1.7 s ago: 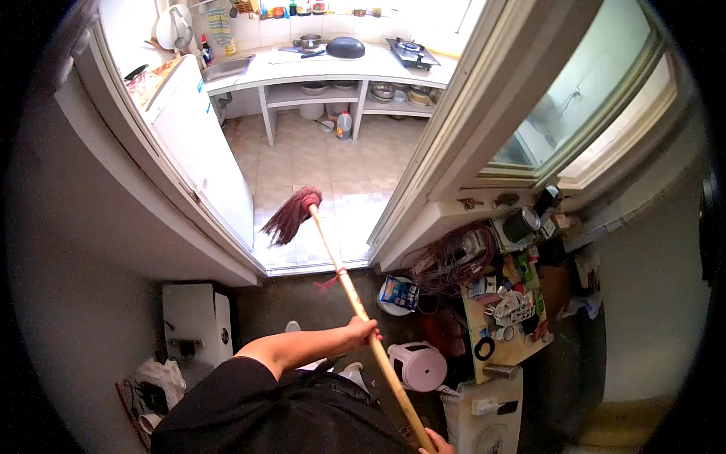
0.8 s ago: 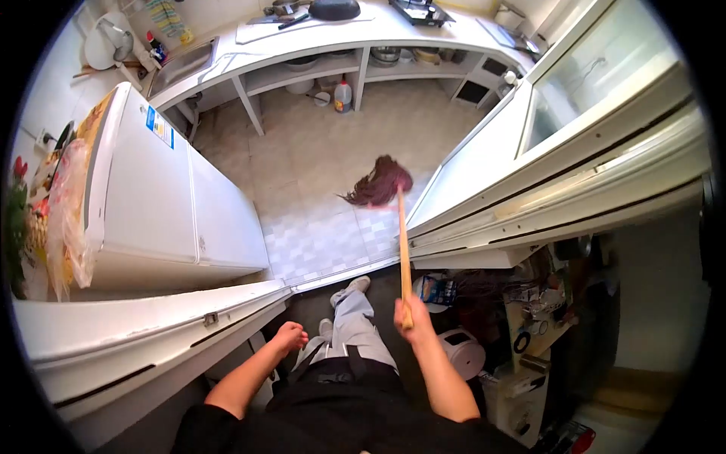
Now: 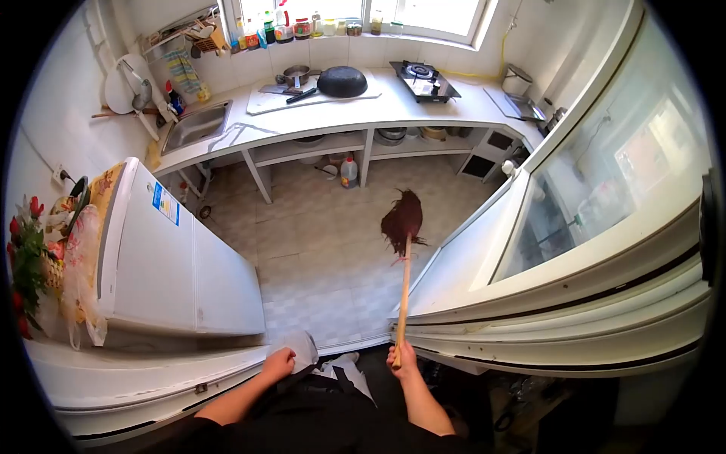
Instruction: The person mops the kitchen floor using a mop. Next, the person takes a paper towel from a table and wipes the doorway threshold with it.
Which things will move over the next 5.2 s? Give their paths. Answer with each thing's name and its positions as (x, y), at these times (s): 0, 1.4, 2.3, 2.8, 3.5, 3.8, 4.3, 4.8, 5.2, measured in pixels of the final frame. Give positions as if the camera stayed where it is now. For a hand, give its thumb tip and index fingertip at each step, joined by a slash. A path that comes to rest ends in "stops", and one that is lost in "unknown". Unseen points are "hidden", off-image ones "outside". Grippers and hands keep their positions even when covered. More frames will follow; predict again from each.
maroon string mop with wooden handle: (407, 270) (412, 185) (416, 174) (375, 206) (467, 142) (451, 163) (385, 165) (435, 150) (447, 175)
left hand: (291, 360)/(291, 356) (293, 223)/(293, 225) (332, 150)/(333, 154) (330, 144)/(331, 147) (351, 136)/(353, 139) (337, 147)/(339, 150) (324, 145)/(326, 148) (324, 142)/(325, 145) (318, 143)/(318, 146)
right hand: (402, 340)/(399, 342) (404, 228)/(398, 231) (372, 219)/(369, 221) (305, 229)/(301, 237) (455, 151)/(446, 150) (411, 192)/(401, 197) (324, 178)/(314, 179) (414, 157)/(406, 155) (407, 192)/(395, 192)

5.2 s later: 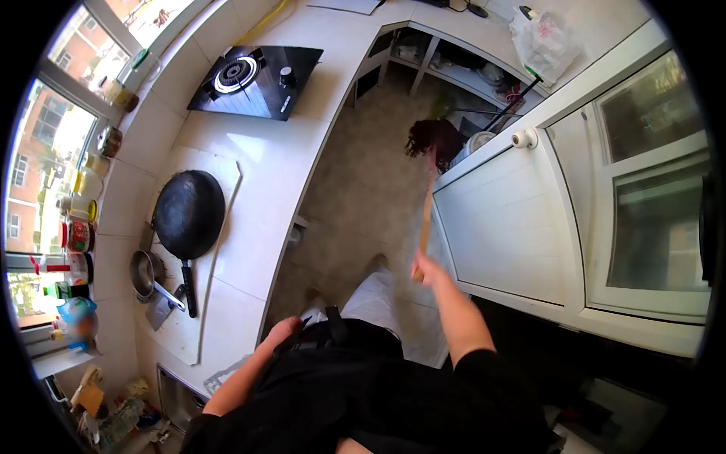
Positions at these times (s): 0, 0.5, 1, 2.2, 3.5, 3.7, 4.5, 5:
maroon string mop with wooden handle: (431, 184) (395, 294) (413, 287) (388, 320) (413, 360) (408, 366) (372, 371) (424, 390)
left hand: (301, 328)/(300, 325) (312, 323)/(314, 320) (314, 346)/(312, 344) (417, 407)/(415, 403) (430, 422)/(429, 418) (436, 419)/(434, 416) (449, 415)/(448, 412) (425, 425)/(423, 421)
right hand: (418, 247)/(415, 267) (411, 417)/(412, 430) (481, 386)/(488, 385) (466, 361)/(459, 343) (524, 345)/(518, 337) (512, 349)/(508, 342) (477, 351)/(470, 338) (531, 354)/(520, 343)

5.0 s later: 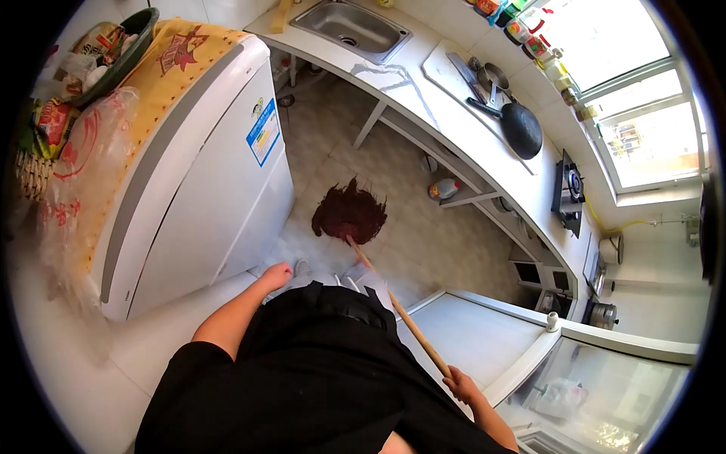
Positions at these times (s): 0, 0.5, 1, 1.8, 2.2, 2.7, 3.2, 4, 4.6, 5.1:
maroon string mop with wooden handle: (377, 276) (364, 168) (360, 120) (368, 180) (343, 148) (350, 188) (382, 281) (400, 209) (309, 321) (285, 400)
left hand: (288, 275)/(290, 274) (282, 304)/(284, 302) (313, 332)/(312, 329) (308, 281)/(308, 278) (298, 301)/(295, 296) (301, 279)/(301, 278) (271, 306)/(273, 304) (268, 364)/(269, 360) (230, 392)/(232, 390) (220, 409)/(222, 409)
right hand: (444, 380)/(448, 367) (390, 237)/(384, 236) (355, 143)/(357, 143) (465, 242)/(459, 229) (433, 173)/(421, 167) (445, 245)/(443, 236) (427, 392)/(426, 392) (398, 237)/(397, 236) (319, 388)/(322, 380) outside

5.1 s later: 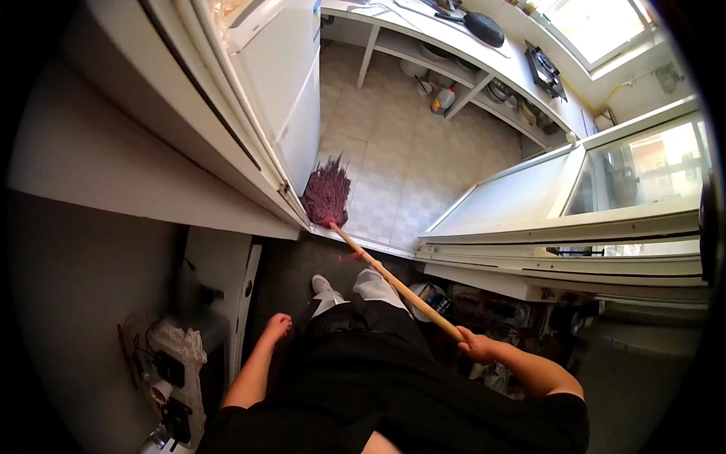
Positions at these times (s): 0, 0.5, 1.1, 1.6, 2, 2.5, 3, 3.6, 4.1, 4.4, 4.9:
maroon string mop with wooden handle: (368, 258) (402, 273) (422, 241) (426, 126) (411, 184) (386, 292) (437, 204) (440, 202) (400, 302) (407, 299) (421, 285)
left hand: (288, 320)/(291, 321) (318, 315)/(318, 313) (322, 293)/(326, 291) (317, 330)/(317, 327) (312, 327)/(312, 323) (276, 329)/(277, 327) (302, 329)/(302, 327) (324, 321)/(327, 320) (273, 346)/(274, 344) (293, 325)/(295, 321) (342, 311)/(345, 309)
right hand: (459, 345)/(460, 325) (449, 387)/(454, 373) (453, 339)/(450, 332) (434, 158)/(432, 161) (432, 269)/(433, 263) (407, 405)/(407, 396) (456, 269)/(451, 272) (452, 279)/(445, 290) (419, 400)/(417, 398) (457, 386)/(447, 388) (478, 387)/(471, 377)

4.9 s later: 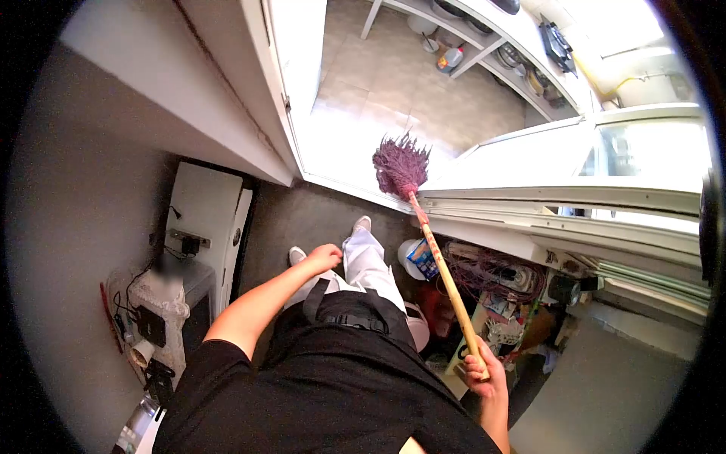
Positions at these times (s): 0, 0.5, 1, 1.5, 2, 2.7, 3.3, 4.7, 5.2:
maroon string mop with wooden handle: (427, 230) (447, 201) (429, 199) (451, 198) (431, 176) (381, 169) (382, 170) (359, 166) (363, 173)
left hand: (337, 258)/(340, 256) (409, 234)/(409, 239) (445, 258)/(433, 269) (465, 240)/(462, 246) (447, 211)/(446, 219) (382, 204)/(385, 214) (373, 197)/(378, 212) (368, 201)/(368, 215) (366, 206)/(368, 219)
right hand: (483, 347)/(476, 336) (492, 313)/(492, 304) (465, 336)/(470, 322) (509, 296)/(515, 279) (526, 257)/(522, 234) (462, 265)/(462, 246) (434, 254)/(442, 244) (438, 245)/(422, 235) (433, 251)/(419, 237)

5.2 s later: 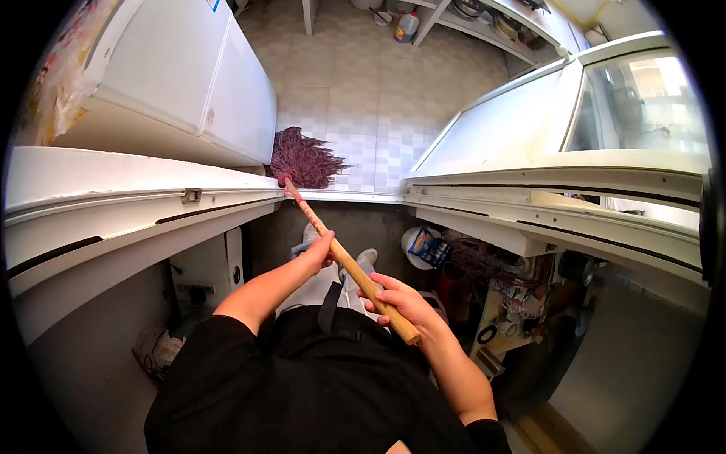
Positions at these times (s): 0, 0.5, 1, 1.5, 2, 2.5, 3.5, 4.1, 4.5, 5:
maroon string mop with wooden handle: (307, 211) (313, 209) (382, 214) (384, 229) (370, 242) (406, 379) outside outside outside outside
left hand: (330, 233)/(336, 245) (339, 233)/(349, 244) (401, 242)/(402, 253) (397, 248)/(400, 266) (397, 258)/(392, 280) (280, 261)/(279, 264) (369, 367)/(366, 363) (415, 383)/(413, 381) (395, 426)/(395, 422) outside/(383, 452)
right hand: (380, 295)/(371, 275) (379, 287)/(369, 275) (423, 313)/(420, 292) (380, 323)/(395, 293) (382, 326)/(400, 313) outside outside outside outside outside

